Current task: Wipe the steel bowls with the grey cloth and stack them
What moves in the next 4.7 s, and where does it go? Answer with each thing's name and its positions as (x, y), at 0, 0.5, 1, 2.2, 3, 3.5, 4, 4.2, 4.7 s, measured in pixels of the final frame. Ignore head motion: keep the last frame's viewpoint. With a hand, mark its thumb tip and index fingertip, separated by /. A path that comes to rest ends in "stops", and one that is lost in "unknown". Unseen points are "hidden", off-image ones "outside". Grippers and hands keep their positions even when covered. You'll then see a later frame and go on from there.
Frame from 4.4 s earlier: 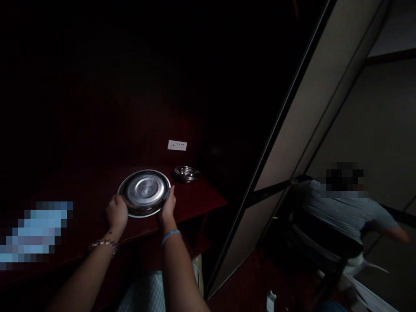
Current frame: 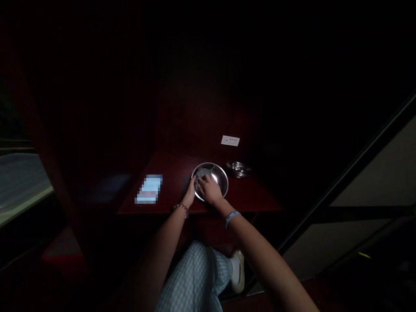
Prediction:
large steel bowl: (210, 182) (208, 181) hidden (202, 174) (204, 176) (207, 179) (208, 182) (210, 182) (208, 176)
grey cloth: (203, 176) (210, 171) (197, 191) (221, 200) (235, 168) (225, 173) (215, 178) (209, 196) (202, 186)
right hand: (200, 185)/(199, 176) (218, 180)/(210, 175) (195, 201)/(193, 186) (230, 195)/(229, 194) (241, 175)/(240, 167) unknown

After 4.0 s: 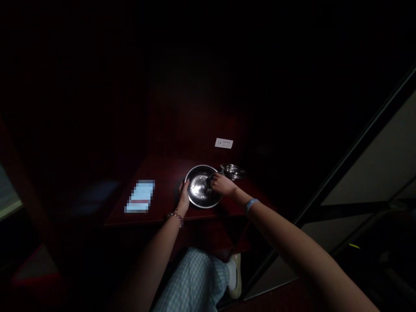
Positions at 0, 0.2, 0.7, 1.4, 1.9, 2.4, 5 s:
grey cloth: (210, 182) (204, 202) (197, 192) (225, 205) (219, 184) (190, 180) (213, 189)
right hand: (215, 187)/(211, 190) (208, 204)/(199, 198) (202, 201)/(193, 194) (221, 189)/(216, 187) (217, 198)/(216, 182) (188, 193)/(184, 183) (210, 197)/(212, 185)

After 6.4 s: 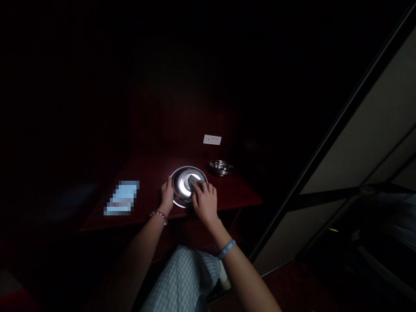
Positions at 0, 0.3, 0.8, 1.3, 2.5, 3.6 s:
grey cloth: (194, 183) (192, 183) (196, 176) (197, 178) (192, 184) (187, 168)
right hand: (194, 193)/(191, 183) (192, 193)/(190, 183) (195, 186)/(193, 178) (197, 184)/(195, 177) (192, 194)/(189, 185) (186, 175)/(182, 167)

